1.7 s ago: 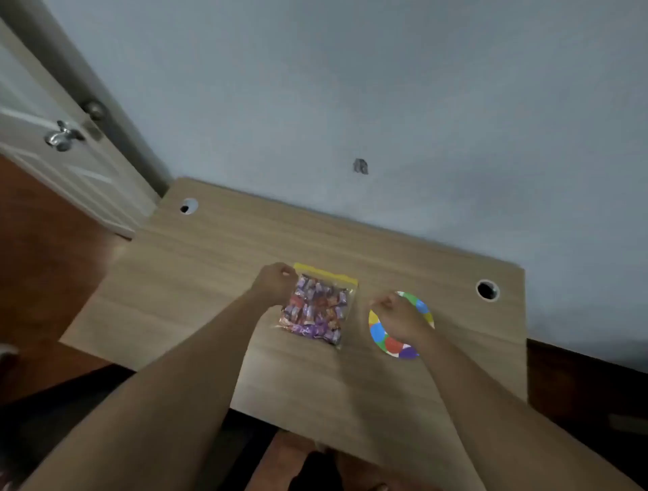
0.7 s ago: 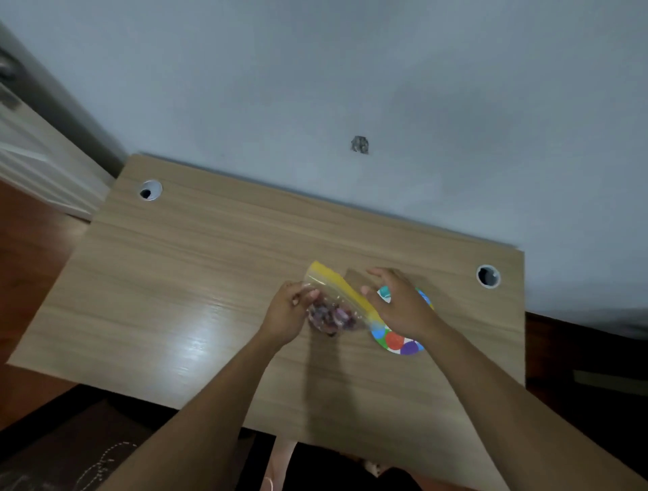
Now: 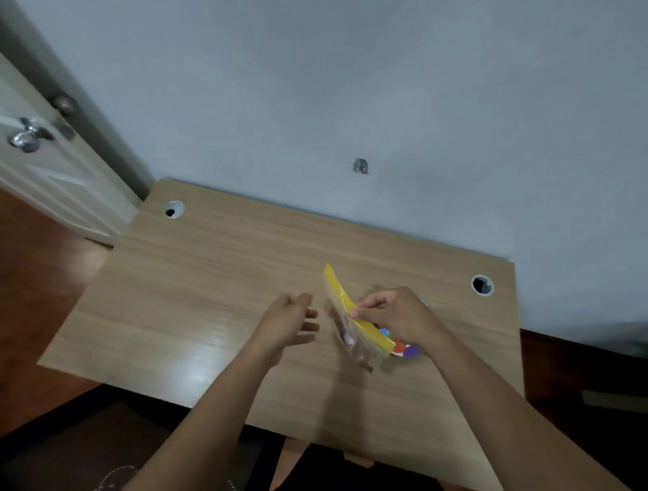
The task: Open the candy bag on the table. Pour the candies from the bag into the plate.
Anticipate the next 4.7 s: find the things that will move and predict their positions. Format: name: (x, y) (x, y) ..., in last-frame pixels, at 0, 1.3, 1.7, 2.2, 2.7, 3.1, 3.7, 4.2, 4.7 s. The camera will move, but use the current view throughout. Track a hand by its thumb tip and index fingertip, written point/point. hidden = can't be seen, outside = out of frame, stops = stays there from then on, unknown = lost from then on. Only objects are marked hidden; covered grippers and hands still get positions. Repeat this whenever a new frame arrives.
clear zip candy bag with yellow seal: (354, 326) (353, 315) (371, 313) (410, 323) (422, 333) (414, 347) (414, 362) (408, 365) (409, 368)
left hand: (313, 291)/(312, 304) (323, 297)/(321, 310) (342, 323)/(321, 299) (373, 323)/(386, 313) (387, 318)/(396, 322) (395, 331)/(396, 336) (406, 345)/(405, 354) (403, 349)/(396, 354) (402, 348)/(398, 367)
right hand: (353, 314)/(357, 313) (393, 294)/(390, 302) (407, 287)/(413, 292) (428, 299)/(435, 301) (489, 315)/(432, 321) (434, 344)/(428, 341) (428, 360)/(426, 365) (423, 362)/(424, 371) (424, 366)/(421, 371)

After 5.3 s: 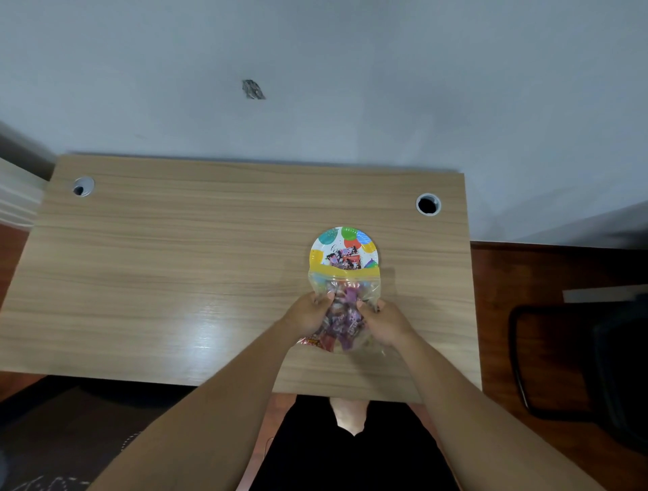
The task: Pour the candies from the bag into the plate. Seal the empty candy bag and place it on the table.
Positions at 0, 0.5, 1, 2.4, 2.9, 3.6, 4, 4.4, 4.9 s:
clear zip candy bag with yellow seal: (343, 309) (343, 305) (343, 305) (337, 295) (316, 249) (248, 222) (232, 227) (222, 222) (213, 226)
left hand: (333, 293)/(337, 303) (334, 291)/(334, 302) (328, 301)/(329, 305) (313, 269)/(324, 285) (266, 232)/(281, 234) (222, 201)/(231, 205) (201, 192)/(200, 194) (189, 183)/(191, 189) (191, 184)/(190, 188)
right hand: (359, 302)/(364, 316) (358, 298)/(359, 308) (357, 303)/(362, 313) (353, 296)/(359, 303) (354, 248)/(346, 258) (240, 216)/(251, 202) (224, 204)/(236, 211) (209, 201)/(222, 209) (187, 192)/(195, 198)

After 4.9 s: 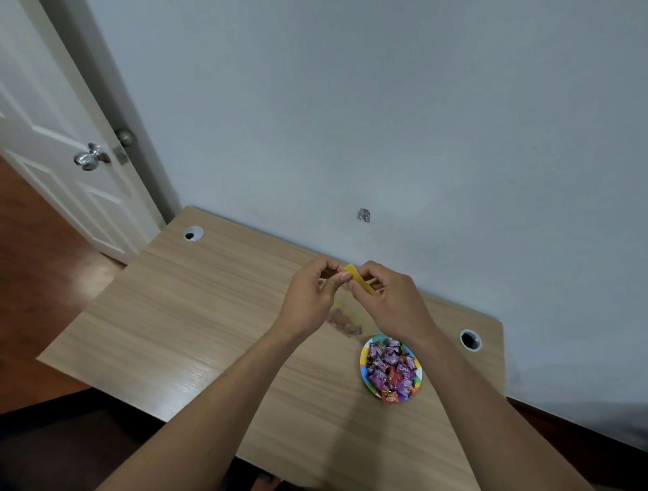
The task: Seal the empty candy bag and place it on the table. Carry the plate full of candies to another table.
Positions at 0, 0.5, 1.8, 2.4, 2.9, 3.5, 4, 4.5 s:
clear zip candy bag with yellow seal: (347, 307) (339, 312) (312, 356) (298, 352) (307, 337) (298, 335) stops
left hand: (347, 274)/(347, 277) (317, 263)/(320, 269) (275, 320)/(273, 331) (266, 323)/(265, 322) (309, 312)/(311, 305) (395, 401)/(371, 354) (396, 384)/(377, 360) (364, 373)/(368, 372)
right hand: (351, 281)/(352, 286) (347, 295)/(364, 308) (332, 354)/(354, 362) (338, 352)/(339, 353) (396, 345)/(393, 346) (422, 386)/(416, 390) (419, 379)/(421, 380) (428, 397)/(427, 396)

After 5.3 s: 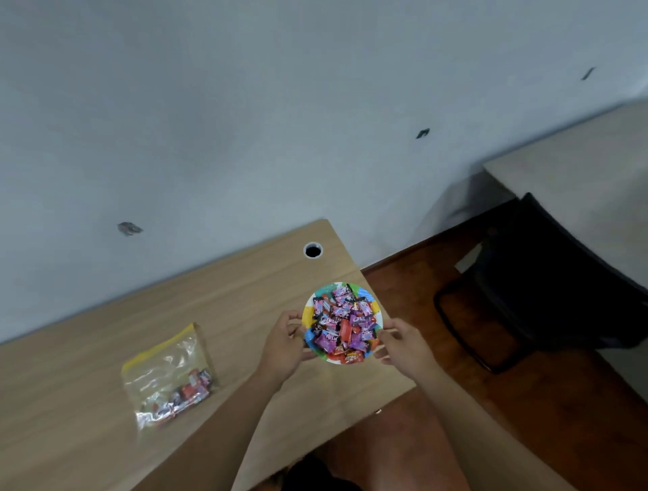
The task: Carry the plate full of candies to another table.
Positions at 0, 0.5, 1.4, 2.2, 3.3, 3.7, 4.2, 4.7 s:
colorful birthday paper plate: (342, 323) (488, 400) outside outside outside outside outside outside
left hand: (304, 326)/(307, 322) (434, 393)/(439, 385) outside outside outside outside outside outside
right hand: (380, 332)/(376, 334) (536, 415)/(529, 419) outside outside outside outside outside outside

